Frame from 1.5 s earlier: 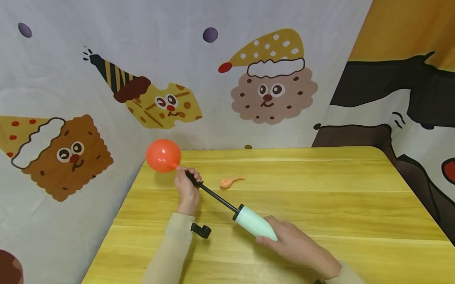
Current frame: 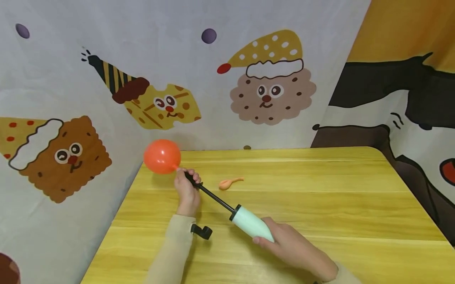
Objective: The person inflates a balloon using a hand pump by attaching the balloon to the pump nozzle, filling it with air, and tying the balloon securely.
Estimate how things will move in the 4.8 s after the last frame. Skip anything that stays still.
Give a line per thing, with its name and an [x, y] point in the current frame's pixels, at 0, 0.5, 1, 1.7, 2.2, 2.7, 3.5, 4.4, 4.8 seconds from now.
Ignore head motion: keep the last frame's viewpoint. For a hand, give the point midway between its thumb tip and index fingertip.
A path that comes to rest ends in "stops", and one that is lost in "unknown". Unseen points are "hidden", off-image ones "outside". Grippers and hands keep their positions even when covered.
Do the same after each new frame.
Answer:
red-orange inflated balloon: [162, 156] [177, 160] [190, 163] [161, 158] [179, 159] [184, 164] [166, 161] [186, 164] [167, 161]
mint green hand pump: [245, 220] [240, 215] [237, 208] [249, 218] [238, 211] [235, 208] [244, 218] [235, 210] [242, 215]
left hand: [185, 169] [199, 175] [211, 180] [184, 170] [199, 175] [206, 180] [189, 173] [208, 180] [189, 173]
right hand: [257, 232] [251, 227] [244, 220] [261, 229] [249, 223] [243, 219] [256, 227] [243, 220] [254, 225]

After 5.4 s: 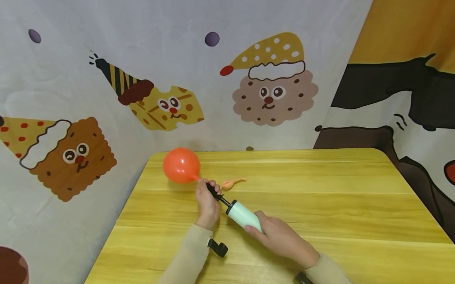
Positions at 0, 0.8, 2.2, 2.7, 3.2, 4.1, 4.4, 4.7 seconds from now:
red-orange inflated balloon: [181, 166] [177, 160] [189, 162] [169, 160] [175, 162] [179, 159] [164, 158] [176, 161]
left hand: [205, 181] [198, 174] [210, 178] [191, 172] [197, 176] [199, 175] [187, 171] [198, 175]
right hand: [251, 226] [257, 225] [247, 217] [261, 226] [254, 227] [249, 221] [259, 226] [256, 226]

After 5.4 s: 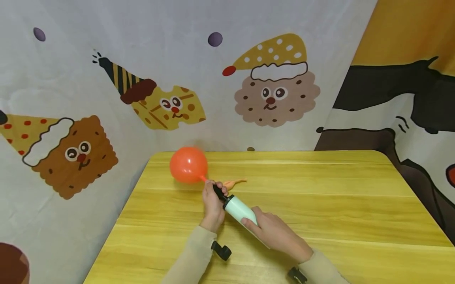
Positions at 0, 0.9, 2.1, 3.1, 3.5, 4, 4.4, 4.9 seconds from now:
red-orange inflated balloon: [188, 165] [194, 170] [204, 158] [220, 165] [242, 164] [260, 171] [258, 167] [255, 168]
mint green hand pump: [238, 210] [242, 211] [315, 202] [317, 203] [323, 204] stops
left hand: [212, 181] [213, 182] [208, 181] [223, 189] [240, 195] [259, 204] [261, 205] [257, 205]
right hand: [247, 218] [252, 222] [325, 210] [323, 204] [282, 202] [255, 196] [253, 195] [261, 196]

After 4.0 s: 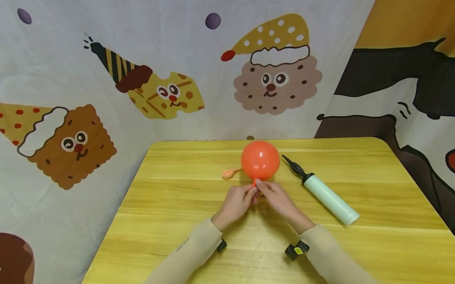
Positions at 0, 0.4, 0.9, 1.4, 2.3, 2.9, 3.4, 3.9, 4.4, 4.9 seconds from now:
red-orange inflated balloon: [260, 160] [258, 156] [255, 157] [237, 170] [213, 182] [218, 184] [218, 184] [212, 182] [203, 170] [230, 212]
left hand: [259, 193] [262, 194] [257, 194] [259, 189] [234, 188] [247, 195] [246, 203] [242, 193] [231, 179] [248, 189]
right hand: [255, 186] [254, 184] [261, 185] [258, 192] [258, 202] [250, 202] [253, 205] [258, 201] [268, 201] [269, 172]

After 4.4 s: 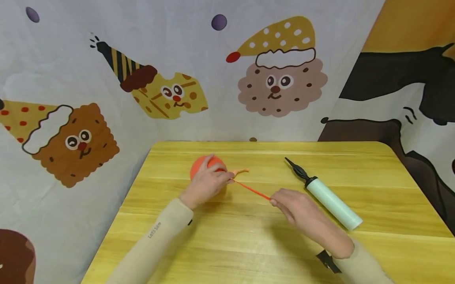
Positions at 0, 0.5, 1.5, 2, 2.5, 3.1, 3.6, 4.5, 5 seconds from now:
red-orange inflated balloon: [206, 171] [233, 215] [242, 223] [244, 201] [240, 196] [243, 194] [245, 200] [249, 219] [244, 225]
left hand: [234, 181] [251, 192] [257, 190] [249, 168] [258, 182] [260, 186] [257, 184] [256, 189] [256, 196]
right hand: [272, 204] [272, 175] [274, 167] [263, 187] [261, 189] [263, 191] [263, 190] [256, 188] [257, 197]

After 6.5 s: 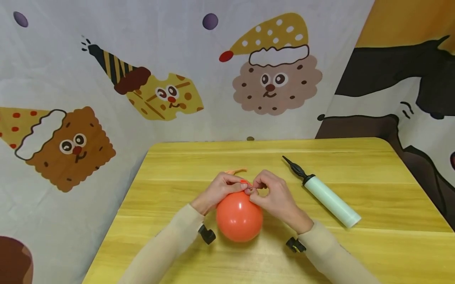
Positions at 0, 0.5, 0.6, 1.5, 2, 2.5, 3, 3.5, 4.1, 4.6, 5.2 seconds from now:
red-orange inflated balloon: [240, 216] [242, 212] [243, 210] [247, 212] [253, 211] [254, 211] [246, 215] [249, 215] [247, 218] [245, 220] [242, 223]
left hand: [252, 186] [250, 182] [250, 181] [254, 181] [258, 181] [259, 178] [254, 181] [255, 181] [254, 184] stops
right hand: [256, 192] [254, 187] [252, 185] [255, 184] [261, 185] [261, 181] [262, 192] [263, 186] [259, 185] stops

